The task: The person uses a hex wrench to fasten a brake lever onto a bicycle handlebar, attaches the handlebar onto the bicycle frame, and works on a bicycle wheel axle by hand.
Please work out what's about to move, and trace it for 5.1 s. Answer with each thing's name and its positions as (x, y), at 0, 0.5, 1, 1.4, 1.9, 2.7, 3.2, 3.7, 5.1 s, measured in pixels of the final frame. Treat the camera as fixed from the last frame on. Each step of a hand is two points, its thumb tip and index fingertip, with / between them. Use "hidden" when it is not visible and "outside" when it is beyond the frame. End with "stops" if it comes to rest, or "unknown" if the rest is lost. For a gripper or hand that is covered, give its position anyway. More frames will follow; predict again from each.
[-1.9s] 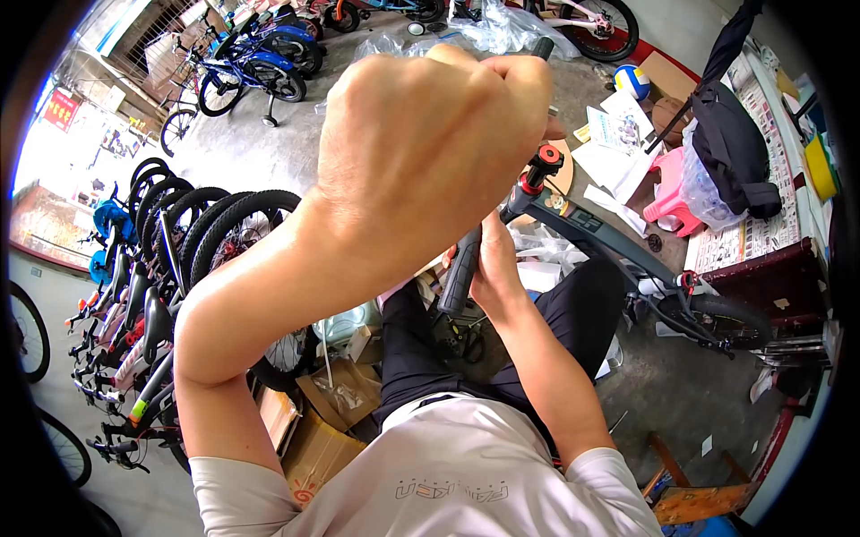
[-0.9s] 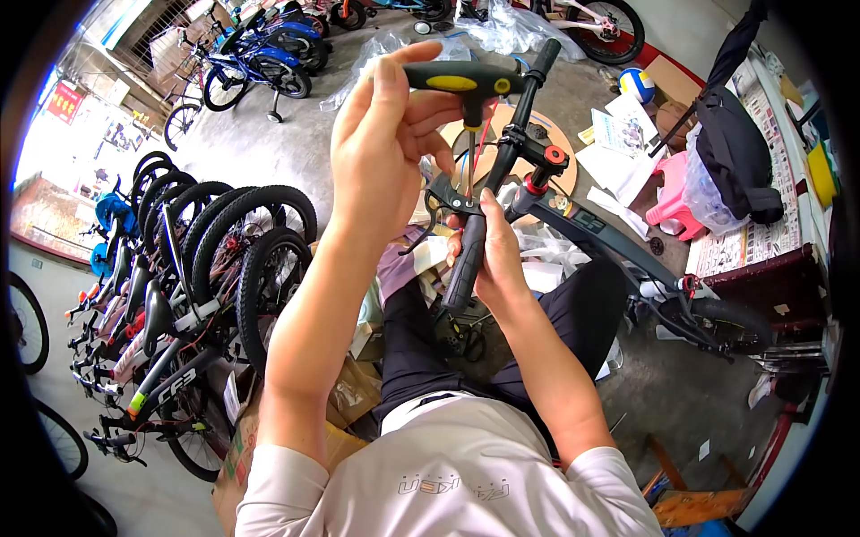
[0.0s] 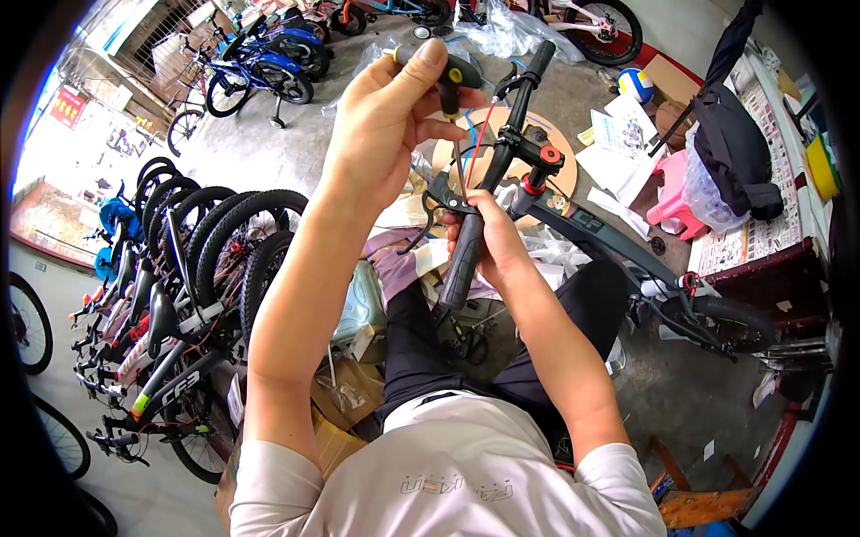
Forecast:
black and yellow T-handle hex wrench: (450, 99) (441, 101) (443, 116) (447, 107) (409, 89) (356, 68) (387, 38) (478, 0) outside
left hand: (429, 48)/(461, 65) (415, 48)/(448, 71) (469, 65)/(509, 74) (477, 82)/(531, 108) (471, 71)/(450, 57) (380, 35)/(374, 22) (400, 17)/(397, 10) outside outside
right hand: (470, 191)/(452, 206) (470, 188)/(454, 214) (468, 188)/(455, 207) (466, 188)/(455, 207) (466, 188)/(455, 205) (580, 139)/(566, 156) (544, 82)/(520, 94) stops

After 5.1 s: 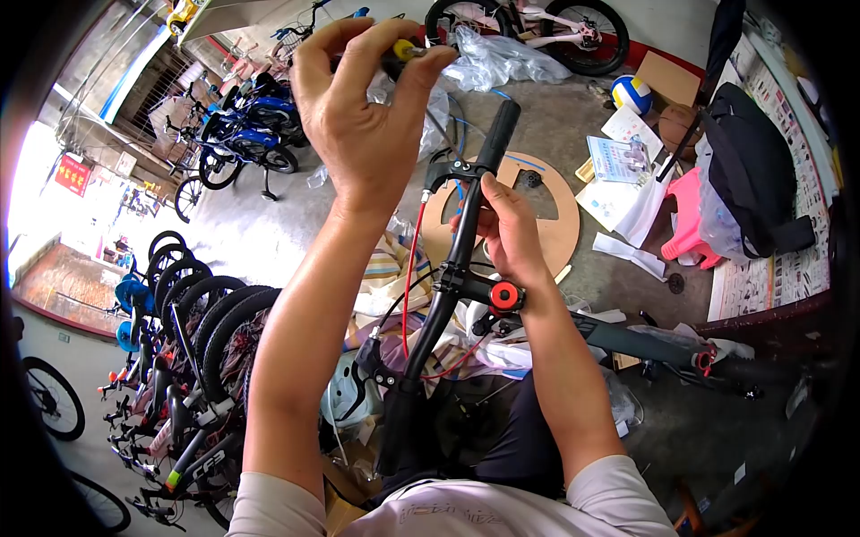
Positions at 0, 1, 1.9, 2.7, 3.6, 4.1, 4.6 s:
left hand: (443, 58)/(416, 23) (431, 75)/(458, 56) (348, 38)/(392, 40) (429, 75)/(383, 54) (325, 60)/(387, 55) (417, 41)/(411, 67) (360, 32)/(368, 27)
right hand: (491, 175)/(472, 193) (491, 176)/(468, 191) (492, 174)/(465, 191) (494, 174)/(464, 187) (495, 172)/(465, 184) (494, 171)/(456, 184) (496, 169)/(457, 182)

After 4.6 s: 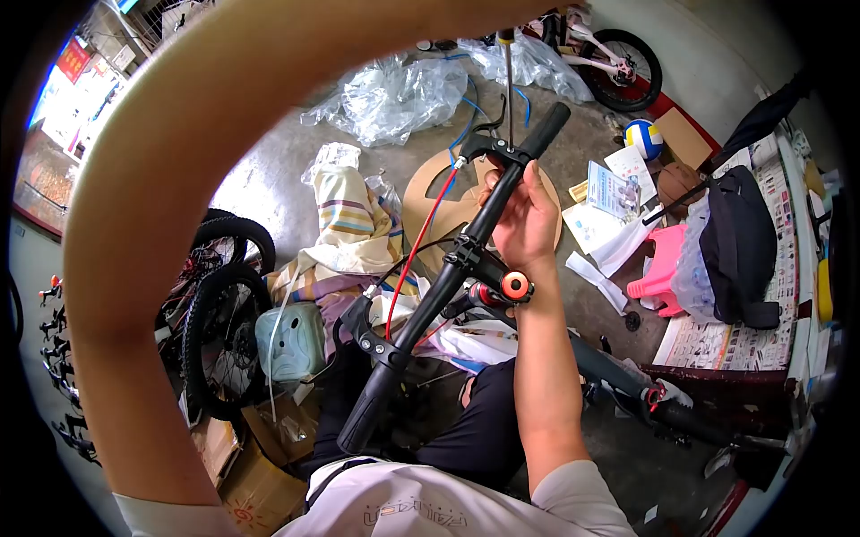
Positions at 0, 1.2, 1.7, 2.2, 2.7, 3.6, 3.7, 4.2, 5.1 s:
black and yellow T-handle hex wrench: (507, 43) (512, 120) (514, 20) (523, 19) (528, 20) (541, 41) stops
left hand: outside (552, 16)/outside (545, 26)/outside (544, 26)/outside (555, 26)/outside outside outside outside/(534, 0) outside/(534, 3)

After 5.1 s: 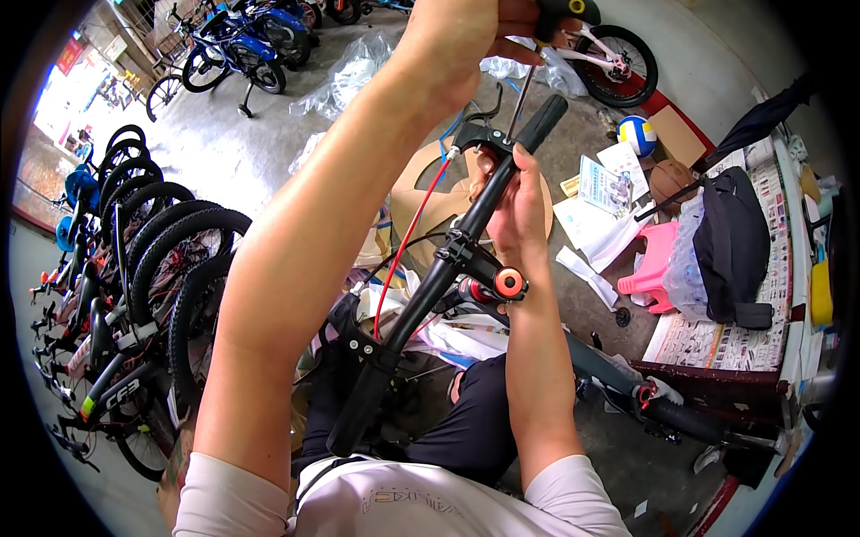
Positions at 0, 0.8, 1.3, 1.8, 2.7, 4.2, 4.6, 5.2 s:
black and yellow T-handle hex wrench: (544, 32) (545, 34) outside (494, 102) (510, 110) (499, 106) (475, 106) (497, 134)
left hand: outside outside outside (491, 89)/(457, 104) (515, 101)/(479, 104) (483, 120)/(485, 97) (399, 128)/(419, 81) (397, 262)/(429, 241)
right hand: (521, 146)/(483, 150) (520, 146)/(484, 150) (545, 147)/(506, 154) (534, 151)/(515, 155) (536, 150)/(514, 157) (536, 151)/(504, 160) (544, 150)/(512, 148) (539, 149)/(508, 141)

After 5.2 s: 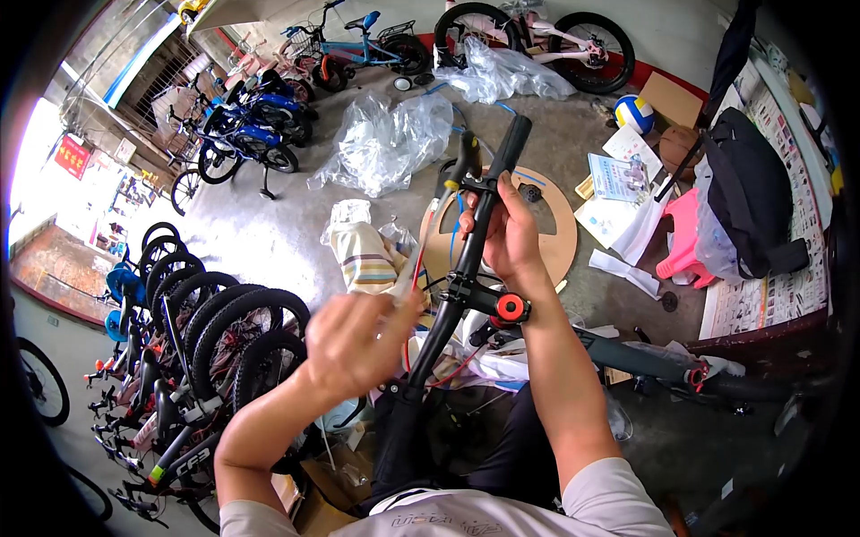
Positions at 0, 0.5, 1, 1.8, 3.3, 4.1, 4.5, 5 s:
black and yellow T-handle hex wrench: (453, 181) (442, 156) (434, 140) hidden (436, 135) (482, 178) (436, 164) (462, 121)
left hand: (398, 312)/(415, 290) (621, 140)/(614, 129) (361, 112)/(352, 135) (571, 79)/(567, 74) (397, 116)/(392, 149) (550, 389)/(543, 339) (327, 246)/(338, 233) (450, 66)/(435, 85)
right hand: (510, 175)/(481, 176) (511, 175)/(483, 178) (507, 174)/(477, 178) (510, 174)/(479, 182) (509, 175)/(475, 176) (508, 175)/(477, 185) stops

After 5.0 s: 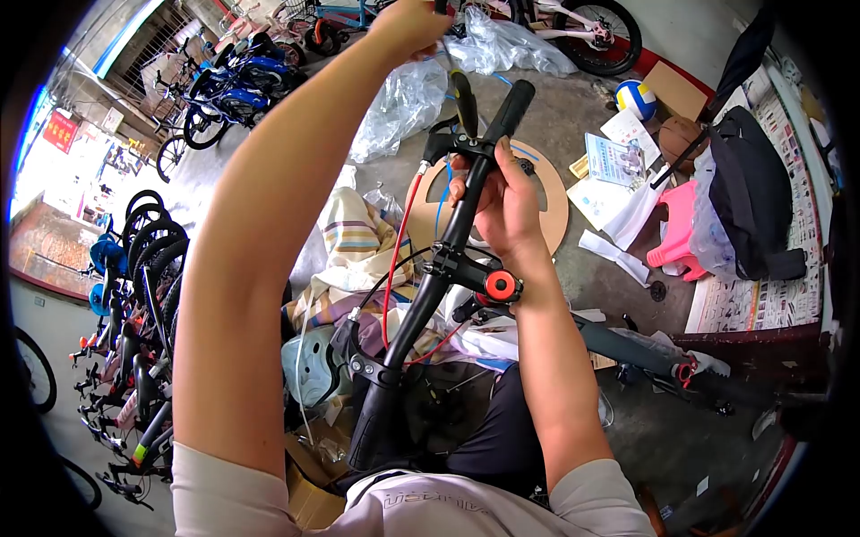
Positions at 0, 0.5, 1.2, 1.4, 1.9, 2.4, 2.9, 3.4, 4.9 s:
black and yellow T-handle hex wrench: (458, 83) (505, 108) (433, 132) (425, 114) (460, 83) (503, 108) (475, 140) (458, 143) (542, 127)
black bicycle handlebar with brake levers: (446, 262) (441, 279) (446, 261) stops
left hand: (450, 25)/(431, 44) (648, 200)/(623, 169) (336, 235)/(336, 189) (301, 154)/(313, 168) (479, 23)/(448, 37) (648, 203)/(609, 140) (480, 318)/(520, 282) (394, 288)/(442, 280) (556, 108)/(542, 108)
right hand: (508, 141)/(466, 156) (506, 146)/(462, 167) (509, 139)/(476, 155) (506, 139)/(475, 158) (507, 140)/(476, 158) (517, 150)/(486, 149) (505, 136)/(471, 152) (507, 136)/(474, 160) (572, 131)/(527, 122)

